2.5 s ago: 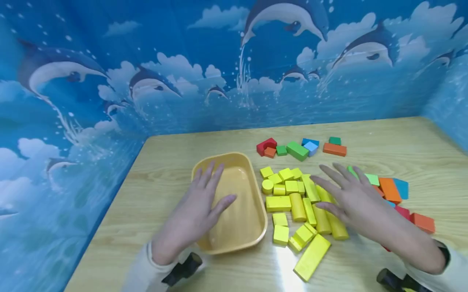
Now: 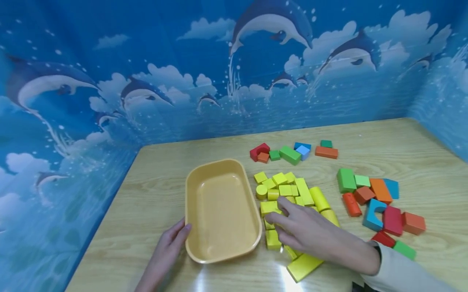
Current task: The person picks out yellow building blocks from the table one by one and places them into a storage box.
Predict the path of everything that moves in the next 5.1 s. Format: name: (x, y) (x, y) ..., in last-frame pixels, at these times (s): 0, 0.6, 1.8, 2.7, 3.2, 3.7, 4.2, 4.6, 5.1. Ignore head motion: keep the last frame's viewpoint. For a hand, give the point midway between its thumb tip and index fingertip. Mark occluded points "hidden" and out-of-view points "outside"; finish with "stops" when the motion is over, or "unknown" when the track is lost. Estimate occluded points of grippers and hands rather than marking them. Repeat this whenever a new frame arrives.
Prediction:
small yellow cube: hidden (228, 217) (241, 235) stops
long yellow plank block: (305, 264) (305, 264) (306, 266) (307, 266) (283, 262) (218, 225) (216, 240) (225, 249) (228, 248)
left hand: (189, 220) (188, 220) (187, 225) stops
right hand: (270, 227) (224, 228) (308, 273) (306, 270) (280, 262) (222, 227) (221, 235) (224, 249) (269, 192)

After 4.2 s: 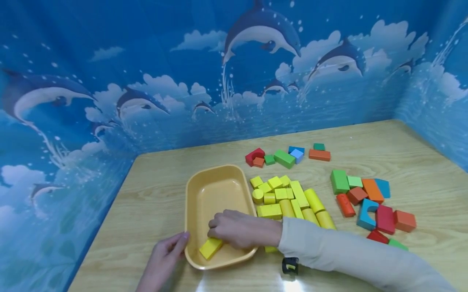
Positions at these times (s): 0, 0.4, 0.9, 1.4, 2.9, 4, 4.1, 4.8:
long yellow plank block: (214, 245) (223, 254) stops
yellow cylinder block: (314, 200) (314, 200) (313, 200) (313, 199) (226, 224) (230, 238) stops
right hand: (219, 239) (222, 254) (265, 195) (309, 193) (220, 225) (230, 224) (241, 218) (324, 234)

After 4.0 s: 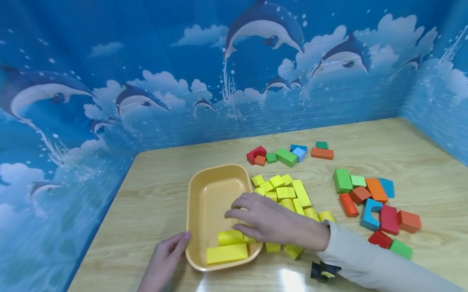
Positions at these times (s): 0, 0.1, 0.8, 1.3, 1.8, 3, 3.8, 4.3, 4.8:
yellow cylinder block: (328, 218) (328, 218) (328, 218) (330, 230) (277, 214) (208, 231) (203, 231) stops
yellow cylinder block: (312, 215) (312, 215) (312, 215) (312, 215) (312, 215) (312, 215) (312, 215) (317, 226) (263, 212)
right hand: (231, 225) (243, 218) (327, 234) (325, 229) (269, 214) (200, 231) (310, 227) (310, 227) (258, 209)

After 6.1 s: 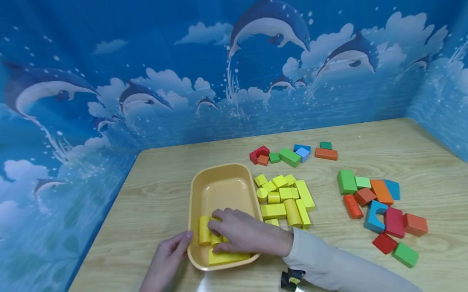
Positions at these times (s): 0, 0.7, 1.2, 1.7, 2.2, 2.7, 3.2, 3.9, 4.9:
yellow rectangular block: (305, 195) (305, 195) (305, 196) (277, 184) (226, 213) (228, 217) stops
thin yellow rectangular block: (303, 213) (303, 213) (303, 213) (303, 213) (303, 213) (303, 213) (303, 214) (303, 216) (267, 196)
right hand: (215, 245) (305, 197) (302, 197) (272, 185) (221, 214) (221, 218) (226, 202) (299, 217) (262, 197)

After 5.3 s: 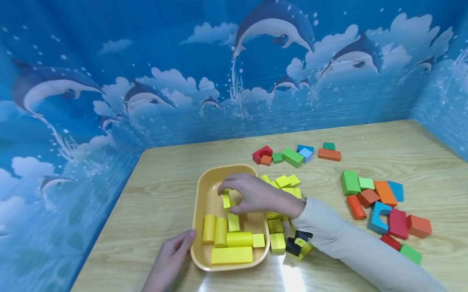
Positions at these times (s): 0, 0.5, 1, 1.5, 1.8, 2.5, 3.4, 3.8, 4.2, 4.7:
yellow cylinder block: (297, 214) (297, 214) (297, 214) (297, 214) (297, 214) (297, 220) (245, 214) (245, 220) (253, 221) (253, 221)
right hand: (223, 204) (218, 211) (216, 206) (274, 197) (293, 215) (290, 219) (240, 213) (238, 214) (243, 209) (290, 236)

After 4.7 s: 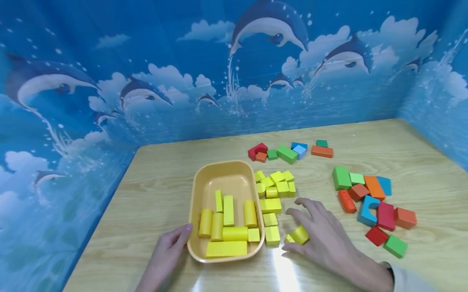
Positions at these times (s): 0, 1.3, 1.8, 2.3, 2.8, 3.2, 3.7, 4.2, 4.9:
yellow arch block: (298, 237) (245, 208) (240, 214) stops
small yellow block: (292, 188) (292, 188) (292, 188) (292, 188) (292, 188) (293, 189) (288, 178) (270, 188) (245, 202)
right hand: (285, 229) (237, 207) (233, 213) (237, 206) (288, 187) (289, 189) (279, 179) (244, 192) (235, 208)

